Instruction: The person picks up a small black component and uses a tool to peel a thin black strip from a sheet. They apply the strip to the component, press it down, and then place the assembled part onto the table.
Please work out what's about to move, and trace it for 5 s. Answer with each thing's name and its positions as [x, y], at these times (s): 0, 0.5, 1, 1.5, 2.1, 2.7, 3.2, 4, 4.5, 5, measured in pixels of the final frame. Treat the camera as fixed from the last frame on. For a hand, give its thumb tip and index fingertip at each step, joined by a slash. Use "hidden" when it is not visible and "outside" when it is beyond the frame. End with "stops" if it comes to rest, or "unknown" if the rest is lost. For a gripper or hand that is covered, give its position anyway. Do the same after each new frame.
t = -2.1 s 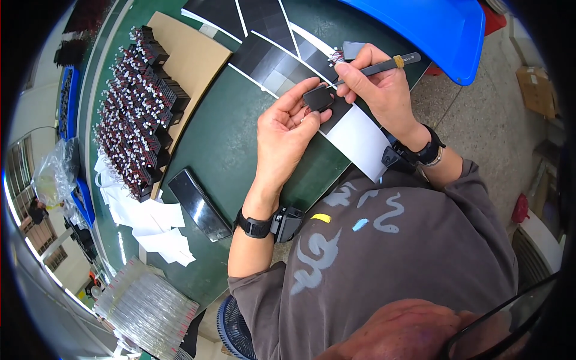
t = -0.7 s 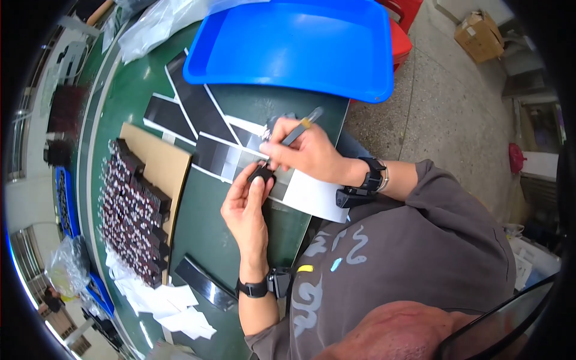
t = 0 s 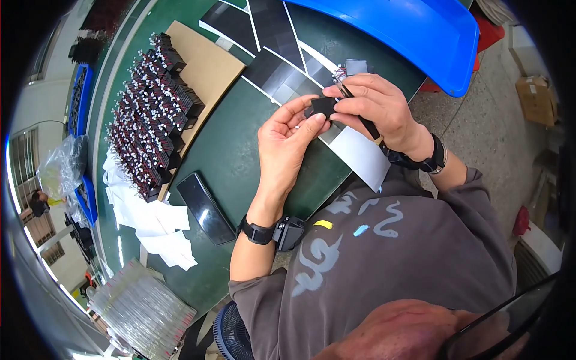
black tweezers with yellow band: [358, 110] [422, 61] [467, 111] [470, 111] [470, 111] [392, 105] [378, 90] [375, 88] [370, 83] [396, 107]
small black wired component: [323, 107] [354, 64] stops
small black wired component: hidden [374, 78] [458, 77] [468, 87] [479, 99] [308, 111] [330, 95] [322, 89] [320, 89] [317, 89]
thin black adhesive strip: hidden hidden hidden hidden hidden hidden hidden [339, 110] [338, 108] [343, 135]
left hand: [321, 118]/[317, 97] [344, 88]/[339, 73] [396, 82]/[390, 64] [417, 113]/[402, 77] [428, 115]/[418, 86] [308, 111]/[310, 96] [323, 91]/[329, 79] [317, 86]/[325, 78] unknown
right hand: [341, 113]/[343, 104] [407, 56]/[416, 43] [442, 102]/[453, 87] [451, 112]/[457, 97] [450, 120]/[454, 102] [363, 110]/[359, 108] [351, 100]/[360, 101] [344, 95]/[356, 97] [343, 92]/[357, 93] [358, 123]/[369, 124]

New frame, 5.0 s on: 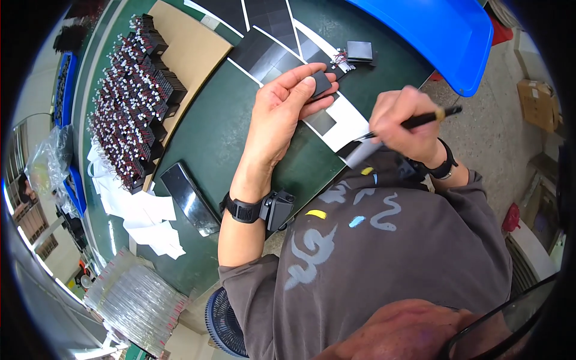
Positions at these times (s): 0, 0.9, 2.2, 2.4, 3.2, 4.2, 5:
black tweezers with yellow band: [419, 120] [398, 75] [415, 68] [418, 68] [436, 111] [368, 110] [356, 96]
small black wired component: [319, 84] [328, 95] [331, 92] [333, 92] [358, 46] stops
small black wired component: hidden hidden hidden hidden [342, 87] [302, 102] [301, 100]
thin black adhesive strip: [348, 148] [329, 94] [331, 91] [331, 91] [361, 48] stops
left hand: [312, 78]/[322, 67] [322, 109]/[337, 81] [339, 98]/[351, 72] [345, 96]/[354, 70] [333, 89]/[339, 77] [294, 96]/[307, 83] [293, 95]/[307, 81]
right hand: [369, 135]/[382, 136] [364, 63]/[375, 79] [380, 58]/[387, 72] [383, 56]/[389, 71] [398, 75]/[402, 77] [334, 126]/[335, 119] [322, 105]/[339, 106]

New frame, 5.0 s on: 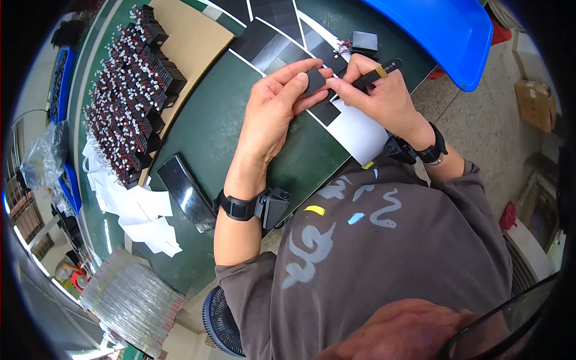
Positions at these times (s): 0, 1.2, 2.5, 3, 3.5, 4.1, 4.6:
black tweezers with yellow band: [369, 78] [374, 53] [389, 46] [390, 48] [372, 89] [456, 41] [455, 82]
small black wired component: [313, 81] [310, 79] [322, 72] [325, 75] [315, 57] [444, 26] hidden
thin black adhesive strip: [330, 93] [309, 76] [324, 71] [327, 74] [316, 56] hidden hidden
left hand: [306, 74]/[319, 64] [303, 86]/[319, 60] [316, 81]/[328, 53] [314, 84]/[328, 58] [311, 79]/[325, 41] [391, 40]/[379, 17] [349, 94]/[357, 55]
right hand: [335, 87]/[352, 89] [341, 42]/[352, 62] [350, 36]/[364, 54] [353, 39]/[365, 56] [355, 78]/[343, 61] [434, 32]/[450, 20] [416, 59]/[452, 59]

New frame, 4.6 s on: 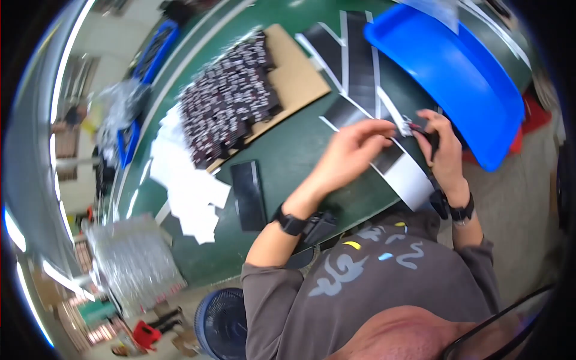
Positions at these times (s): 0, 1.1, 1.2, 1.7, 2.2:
black tweezers with yellow band: [434, 142] [397, 187] [399, 183] [417, 161] [427, 159]
stack of black wired components: [411, 128] [307, 168] [310, 173] [317, 159] hidden
left hand: [384, 139]/[390, 128] [309, 191]/[289, 159] [310, 189]/[293, 159] [326, 163]/[313, 142] [288, 69]/[272, 64]
right hand: [419, 132]/[431, 131] [379, 174]/[385, 172] [382, 169]/[387, 168] [401, 149]/[410, 147] [411, 145]/[421, 143]

